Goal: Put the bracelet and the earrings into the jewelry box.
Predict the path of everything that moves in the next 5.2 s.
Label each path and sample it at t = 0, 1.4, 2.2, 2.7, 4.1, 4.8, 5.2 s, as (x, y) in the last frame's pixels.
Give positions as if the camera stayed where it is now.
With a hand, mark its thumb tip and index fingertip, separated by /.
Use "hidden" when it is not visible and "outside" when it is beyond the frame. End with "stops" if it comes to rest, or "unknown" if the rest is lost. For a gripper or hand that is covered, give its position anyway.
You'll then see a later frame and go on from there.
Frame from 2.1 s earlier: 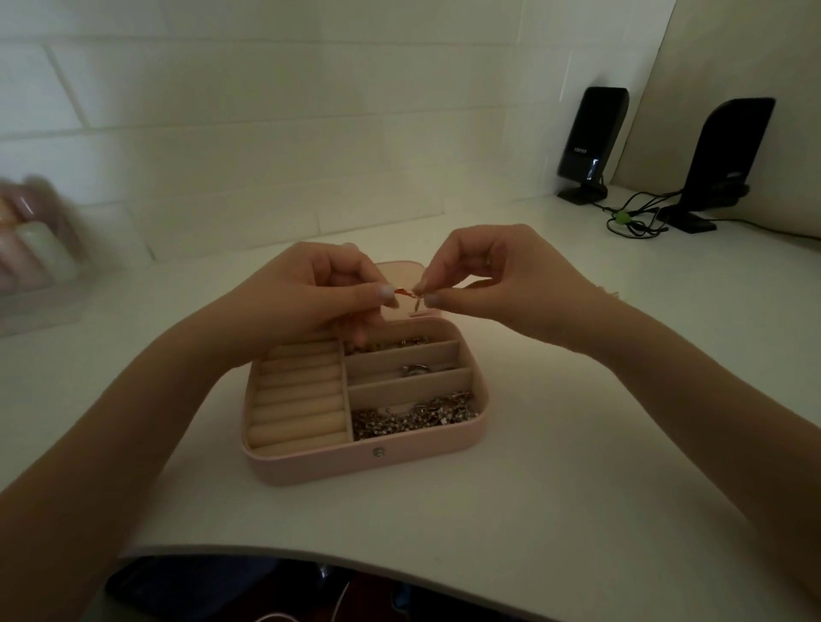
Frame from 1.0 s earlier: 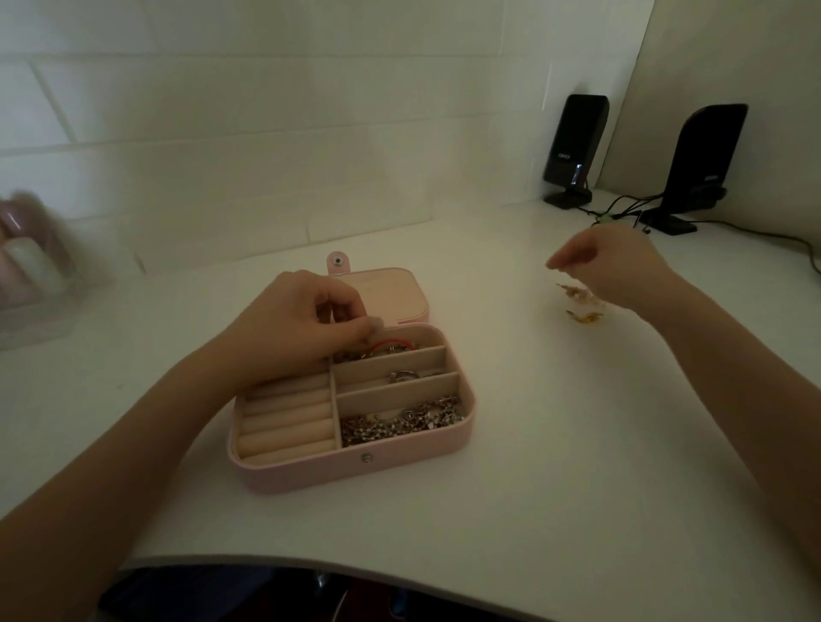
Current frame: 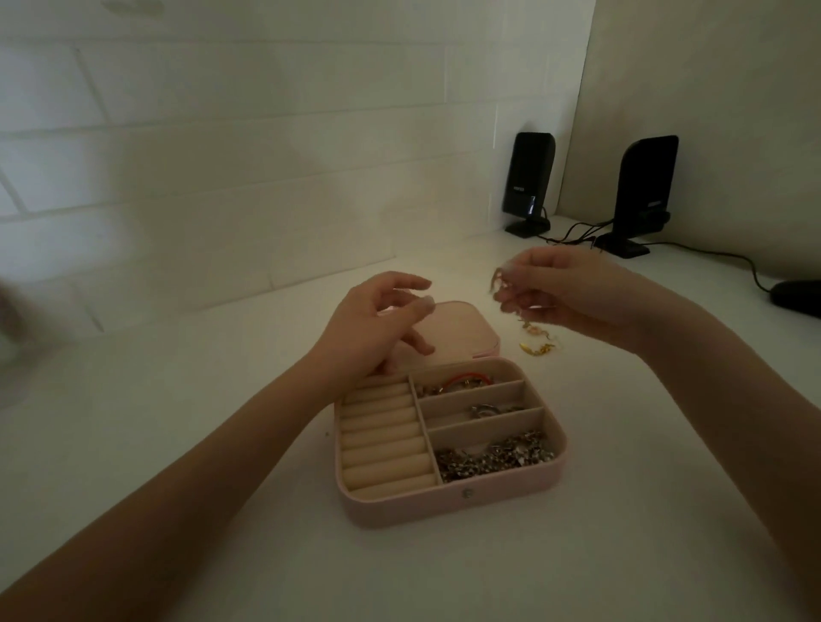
pearl flower earring: (499, 281) (439, 335) (454, 366) (469, 372) (372, 386) (379, 388) (383, 387)
left hand: (434, 297)/(436, 286) (445, 328)/(444, 331) (419, 329)/(442, 314) (428, 334)/(434, 326) (361, 371)/(361, 369) (333, 375)/(376, 380) (311, 376)/(367, 381)
right hand: (502, 271)/(491, 284) (455, 311)/(432, 306) (433, 321)/(423, 348) (437, 328)/(420, 357) (374, 385)/(363, 383) stops

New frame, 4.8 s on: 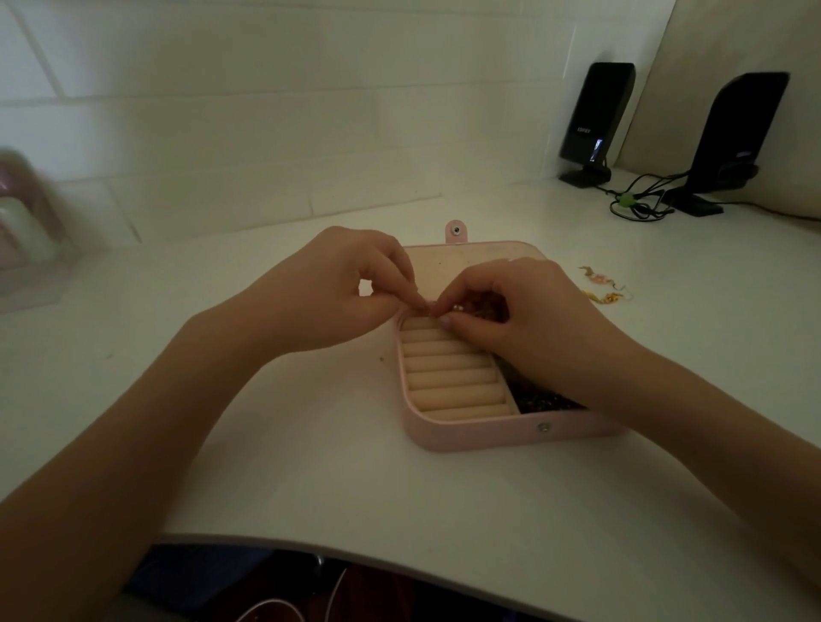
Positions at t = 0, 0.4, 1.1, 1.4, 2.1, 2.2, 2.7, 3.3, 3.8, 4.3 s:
pearl flower earring: (454, 309) (456, 310) (429, 325) stops
pearl flower earring: (599, 278) (599, 278) (599, 278) (595, 277) (590, 275) (590, 274) (576, 228) (508, 244) (494, 249) (489, 245)
left hand: (402, 292)/(441, 306) (373, 294)/(431, 306) (367, 301)/(432, 309) (365, 302)/(432, 313) (372, 300)/(434, 308) (374, 299)/(443, 300) (401, 265)/(453, 254) (506, 248)/(502, 244) (490, 241)/(487, 238) (488, 239)/(483, 233)
right hand: (436, 314)/(423, 309) (435, 310)/(428, 311) (425, 325)/(419, 317) (470, 266)/(460, 261) (589, 269)/(594, 274) (590, 267)/(600, 280) (585, 204)/(571, 222) (505, 259)/(497, 248) (521, 238)/(507, 274) (490, 259)/(479, 279)

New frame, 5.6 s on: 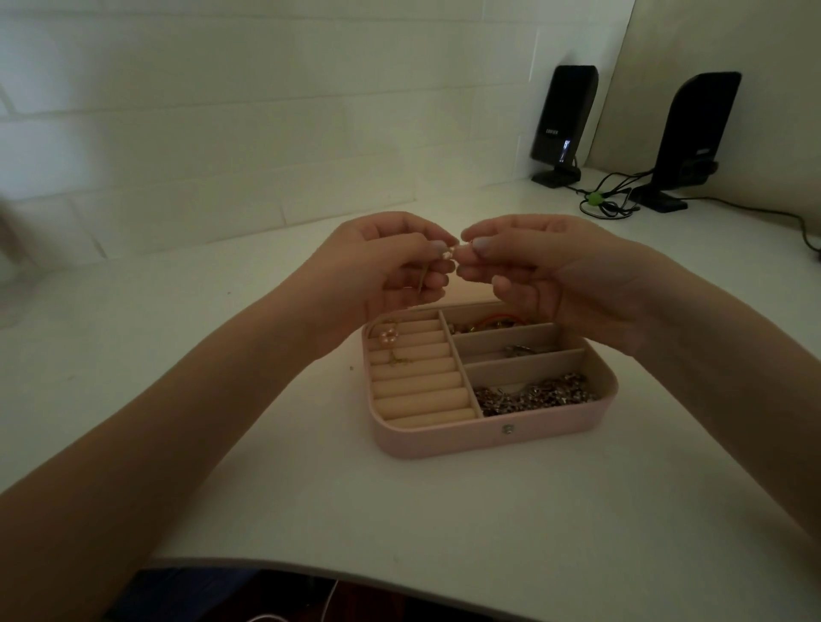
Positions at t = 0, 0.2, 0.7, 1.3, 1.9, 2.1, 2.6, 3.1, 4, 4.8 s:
pearl flower earring: (448, 255) (456, 263) (466, 287) (452, 256) (451, 269) (447, 283) (453, 308) (445, 314) (426, 319) (428, 332)
left hand: (443, 253)/(455, 251) (445, 263)/(460, 260) (472, 257)/(468, 258) (450, 238)/(452, 241) (449, 265)/(449, 267) (443, 279)/(450, 273) (430, 300)/(438, 291) (422, 305)/(425, 303) (417, 314)/(431, 310) (415, 306)/(427, 308)
right hand: (468, 244)/(458, 234) (464, 250)/(454, 245) (459, 249)/(463, 243) (434, 262)/(439, 282) (444, 267)/(450, 275) (437, 284)/(445, 291) (432, 308)/(437, 316) (425, 315)/(429, 316) (418, 313)/(433, 296) (479, 282)/(486, 272)

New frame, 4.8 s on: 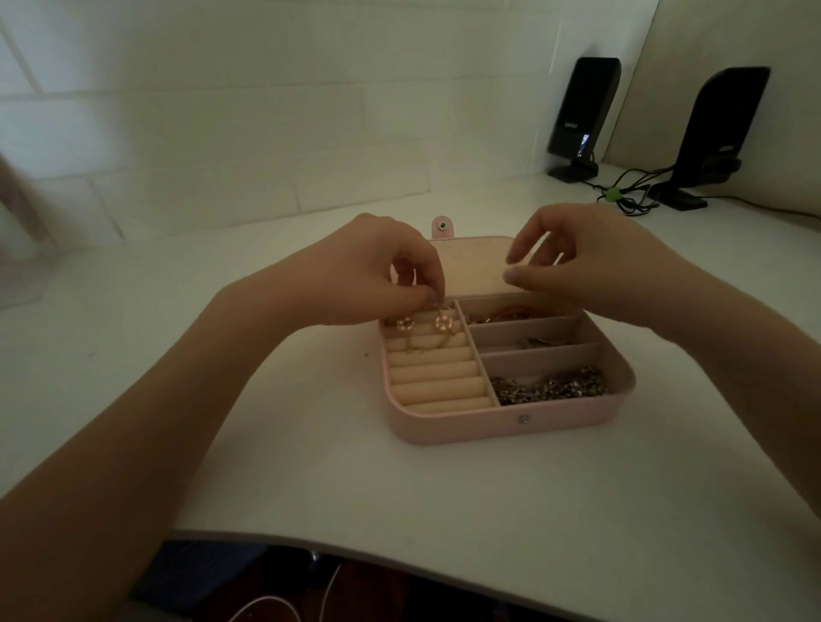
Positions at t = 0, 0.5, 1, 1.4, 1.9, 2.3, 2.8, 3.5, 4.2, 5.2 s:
gold leaf earring: (599, 291) (599, 291) (599, 291) (580, 288) (583, 288) (538, 242) (489, 262) (458, 268) (405, 358) (406, 365)
left hand: (431, 296)/(444, 298) (416, 282)/(436, 286) (414, 271)/(432, 272) (418, 271)/(433, 273) (417, 273)/(441, 271) (441, 255)/(460, 253) (485, 247)/(479, 235) (445, 260)/(451, 247) (402, 344)/(409, 340) (355, 346)/(402, 348)
right hand: (497, 273)/(505, 263) (513, 307)/(525, 299) (589, 260)/(582, 249) (562, 285)/(578, 286) (579, 286)/(594, 294) (540, 225)/(544, 226) (467, 267)/(486, 259) (447, 277)/(450, 267) (408, 355)/(404, 344) (406, 363)/(404, 344)

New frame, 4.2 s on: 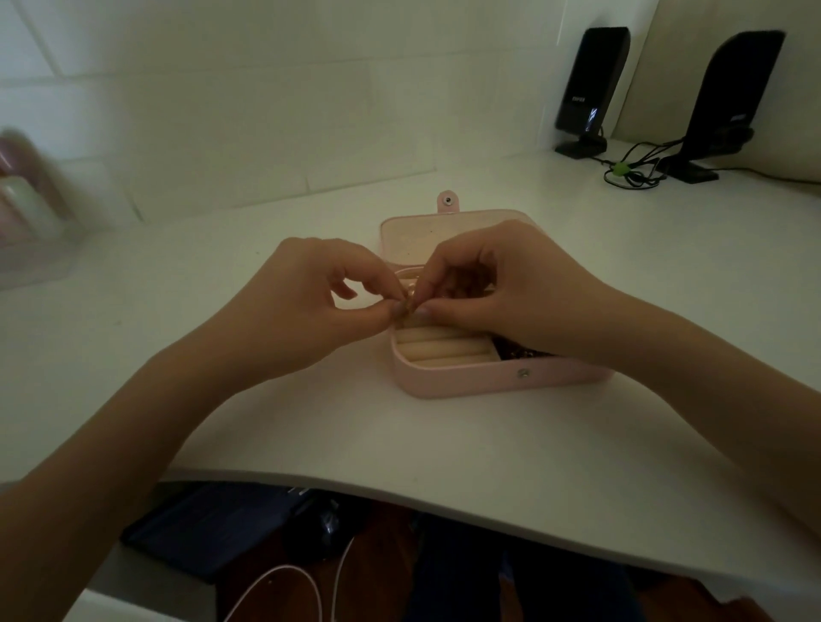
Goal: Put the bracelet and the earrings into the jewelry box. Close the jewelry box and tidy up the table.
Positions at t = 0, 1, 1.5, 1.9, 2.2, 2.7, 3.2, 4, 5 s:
pink jewelry box: (498, 342) (498, 342) (498, 342) (495, 317) (487, 296) (475, 278) (477, 280) (465, 283) (361, 242)
gold leaf earring: (409, 312) (411, 320) (430, 328) (430, 321) (430, 321) (430, 321) hidden hidden hidden
left hand: (407, 305)/(414, 301) (363, 305)/(407, 308) (356, 297)/(407, 297) (409, 251)/(392, 266) (413, 249)/(410, 227) (340, 202)/(376, 185) (438, 330)/(434, 204) (443, 331)/(438, 216) (349, 289)/(328, 204)
right hand: (413, 315)/(410, 305) (411, 321)/(409, 303) (473, 260)/(473, 253) (528, 236)/(540, 238) (541, 225)/(542, 193) (560, 238)/(526, 216) (522, 205)/(509, 198) (481, 334)/(467, 226) (368, 280)/(395, 197)

